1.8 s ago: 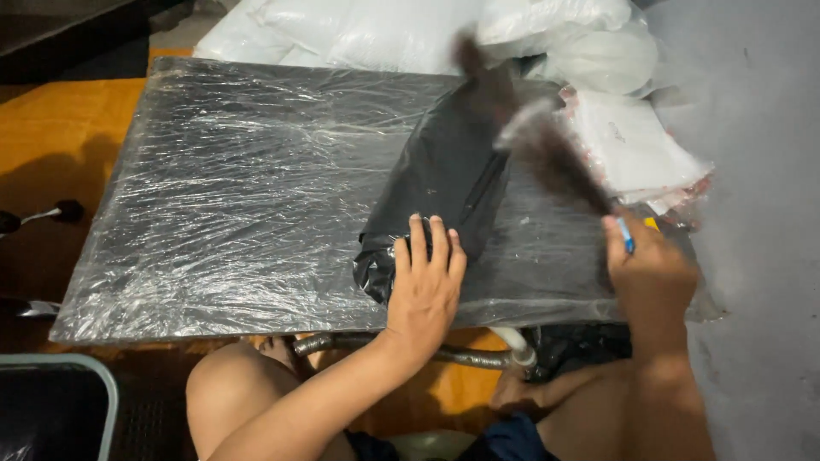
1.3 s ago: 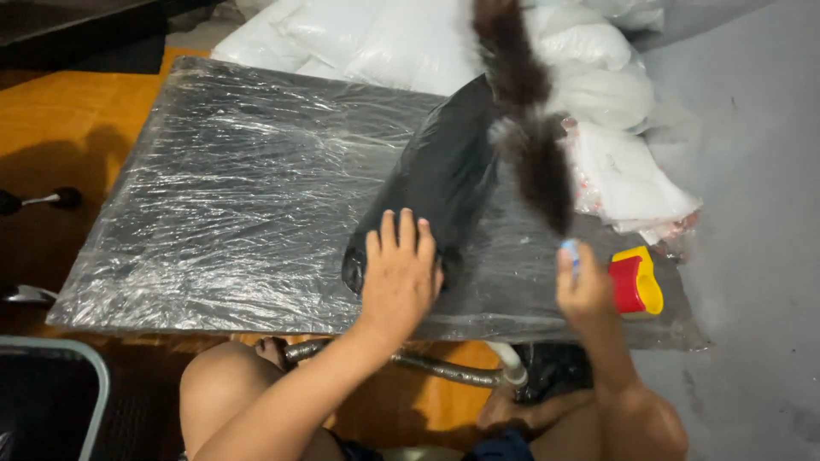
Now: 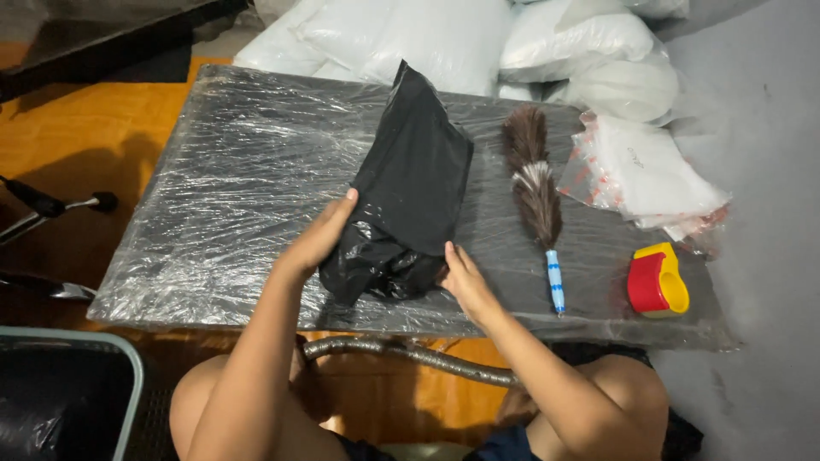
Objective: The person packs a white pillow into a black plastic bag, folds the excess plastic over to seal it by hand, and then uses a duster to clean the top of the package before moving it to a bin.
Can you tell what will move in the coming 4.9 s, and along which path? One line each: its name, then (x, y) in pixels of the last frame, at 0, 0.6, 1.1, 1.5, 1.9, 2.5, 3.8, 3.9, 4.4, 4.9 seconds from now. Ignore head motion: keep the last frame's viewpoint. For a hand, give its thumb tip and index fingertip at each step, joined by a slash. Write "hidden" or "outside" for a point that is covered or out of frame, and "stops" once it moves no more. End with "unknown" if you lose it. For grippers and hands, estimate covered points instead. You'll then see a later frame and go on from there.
black plastic-wrapped package: (404, 190) (423, 191) (407, 187) (413, 183) (405, 183) (405, 178) (405, 184) (404, 184) (372, 180) (373, 182)
feather duster with blue handle: (537, 202) (537, 202) (537, 202) (537, 202) (537, 202) (537, 202) (537, 202) (537, 202) (538, 192) (448, 211)
left hand: (367, 181)/(356, 202) (393, 233)/(366, 220) (392, 271)/(355, 216) (412, 274)/(374, 222) (391, 271)/(370, 213) (384, 260)/(367, 211) (405, 228)/(335, 201) (400, 230)/(339, 203) (342, 212)/(326, 217) (348, 215)/(334, 226)
right hand: (452, 235)/(451, 236) (484, 241)/(489, 219) (436, 287)/(474, 215) (438, 255)/(482, 213) (435, 273)/(476, 207) (433, 268)/(472, 199) (411, 275)/(415, 238) (422, 274)/(425, 234) (544, 257)/(555, 250) (461, 270)/(458, 262)

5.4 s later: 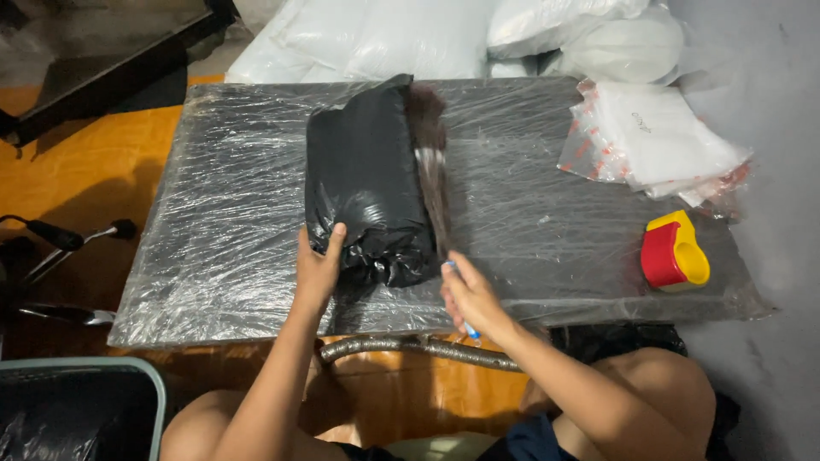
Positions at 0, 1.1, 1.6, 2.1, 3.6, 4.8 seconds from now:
black plastic-wrapped package: (368, 186) (454, 191) (464, 193) (436, 191) (386, 179) (385, 168)
feather duster with blue handle: (434, 190) (513, 158) (629, 112) (527, 146) (566, 188) (566, 188)
left hand: (350, 222)/(328, 226) (442, 260)/(461, 218) (462, 280)/(478, 234) (428, 248)/(412, 194) (371, 218)/(332, 191) (422, 259)/(385, 204)
right hand: (453, 262)/(453, 252) (604, 231)/(603, 204) (654, 222)/(670, 198) (586, 232)/(584, 223) (464, 218)/(460, 211) (443, 259)/(434, 206)

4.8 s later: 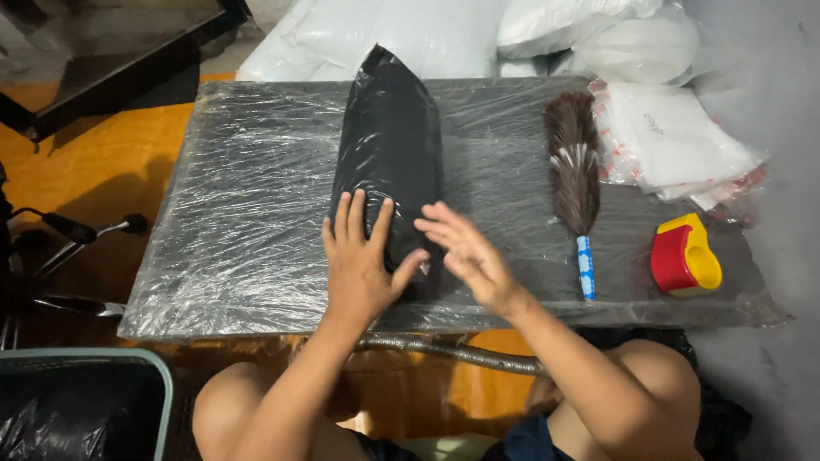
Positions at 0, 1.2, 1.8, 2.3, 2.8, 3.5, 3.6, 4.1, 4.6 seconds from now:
black plastic-wrapped package: (388, 166) (360, 182) (355, 188) (372, 200) (407, 184) (134, 252) (54, 325) outside outside
feather duster with blue handle: (577, 187) (495, 183) (538, 172) stops
left hand: (426, 258)/(389, 202) (373, 250)/(329, 207) (333, 217)/(318, 219) (313, 260)/(336, 231) (304, 254)/(358, 238) (68, 371)/(112, 322) outside/(32, 407) outside outside
right hand: (447, 259)/(438, 204) (507, 273)/(521, 243) (473, 234)/(467, 220) (468, 223)/(454, 224) (523, 185)/(515, 176) (489, 200)/(467, 191) (491, 201)/(469, 197) (510, 206)/(496, 186) (483, 254)/(477, 243)

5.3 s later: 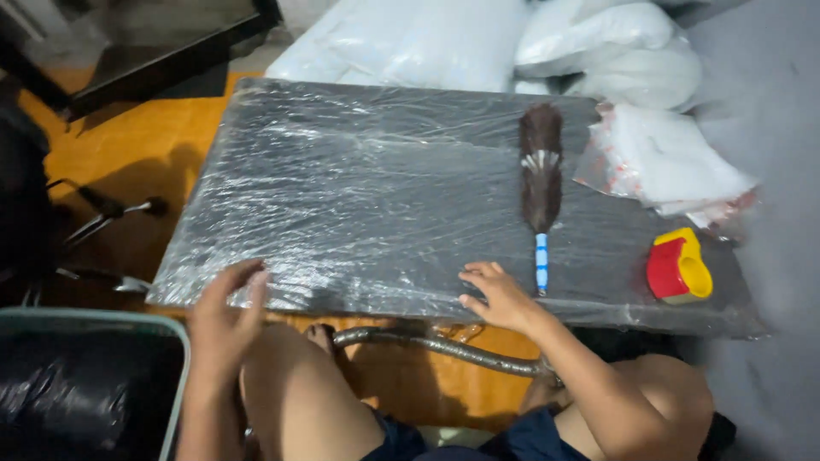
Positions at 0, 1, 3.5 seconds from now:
white pillow in clear plastic: (593, 36) (593, 36) (507, 24)
left hand: (262, 286)/(257, 265) (449, 298)/(436, 269) (448, 298)/(449, 287)
right hand: (465, 301)/(462, 279) (503, 154)/(500, 145) outside

